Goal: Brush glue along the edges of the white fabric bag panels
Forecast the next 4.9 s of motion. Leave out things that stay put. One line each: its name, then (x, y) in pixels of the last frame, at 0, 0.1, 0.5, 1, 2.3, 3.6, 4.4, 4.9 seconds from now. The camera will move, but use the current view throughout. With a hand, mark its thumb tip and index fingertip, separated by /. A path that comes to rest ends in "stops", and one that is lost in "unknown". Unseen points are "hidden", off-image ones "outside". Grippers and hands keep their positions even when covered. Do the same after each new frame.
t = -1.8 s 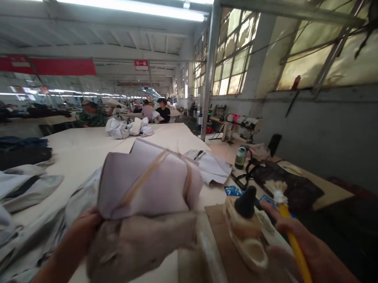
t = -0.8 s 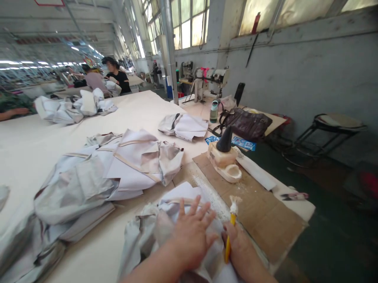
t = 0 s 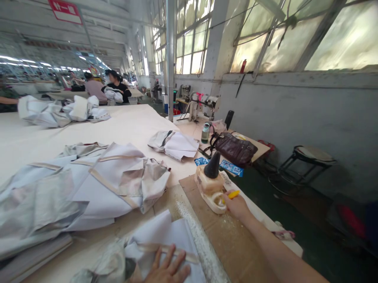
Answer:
yellow-handled glue brush: (230, 196) (224, 199) (238, 198) (240, 219) (245, 206) (196, 208) (213, 247) (225, 282)
white and grey fabric bag: (151, 252) (150, 253) (149, 257) (149, 252) (150, 273) outside outside outside
left hand: outside/(192, 269) outside/(192, 268) outside/(192, 268) outside/(191, 270) outside/(194, 270) outside/(186, 278) outside/(185, 270) outside
right hand: (224, 196)/(225, 200) (220, 199)/(220, 201) (234, 194)/(232, 199) (233, 222)/(233, 224) (242, 201)/(239, 203) (192, 208)/(191, 213) (203, 241)/(205, 251) (214, 273)/outside

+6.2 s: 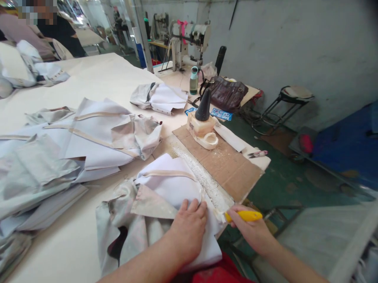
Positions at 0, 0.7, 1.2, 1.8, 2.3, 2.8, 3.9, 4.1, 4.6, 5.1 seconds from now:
yellow-handled glue brush: (240, 216) (254, 233) (219, 183) (191, 144) (253, 161) (226, 157) (183, 137) (197, 153) (207, 167) (208, 173)
white and grey fabric bag: (158, 214) (161, 214) (160, 200) (167, 208) (128, 158) (155, 196) (153, 188) (157, 191) (163, 197) (164, 204)
left hand: (207, 227)/(208, 216) (205, 227)/(211, 212) (159, 177)/(157, 166) (155, 172)/(152, 174) (131, 188)/(116, 183) (196, 206)/(196, 192) (188, 185)/(187, 170) stops
right hand: (227, 208)/(229, 219) (244, 225)/(243, 235) unknown

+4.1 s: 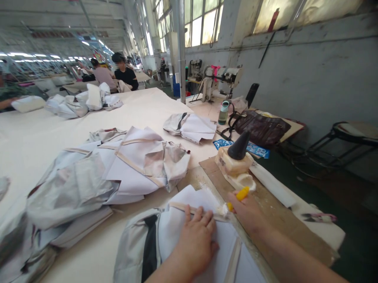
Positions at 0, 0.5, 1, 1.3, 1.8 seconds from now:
yellow-handled glue brush: (235, 200) (251, 227) (253, 237) (262, 242) outside
white and grey fabric bag: (183, 240) (189, 251) (190, 263) (190, 268) (187, 281)
right hand: (229, 194)/(232, 206) (238, 214)/(242, 228) (245, 232)/(248, 245) (250, 233)/(250, 243) outside

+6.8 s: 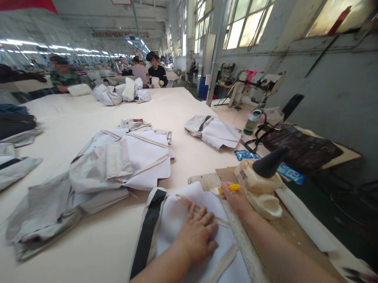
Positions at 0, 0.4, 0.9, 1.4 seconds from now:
yellow-handled glue brush: (227, 189) (239, 209) (244, 231) (256, 250)
white and grey fabric bag: (189, 236) (190, 249) (191, 256) (188, 262)
left hand: (220, 248)/(221, 227) (220, 248)/(221, 227) (221, 246)/(220, 226) outside/(239, 282)
right hand: (223, 186)/(223, 194) (233, 207)/(236, 218) (239, 223)/(241, 237) (249, 243)/(252, 260)

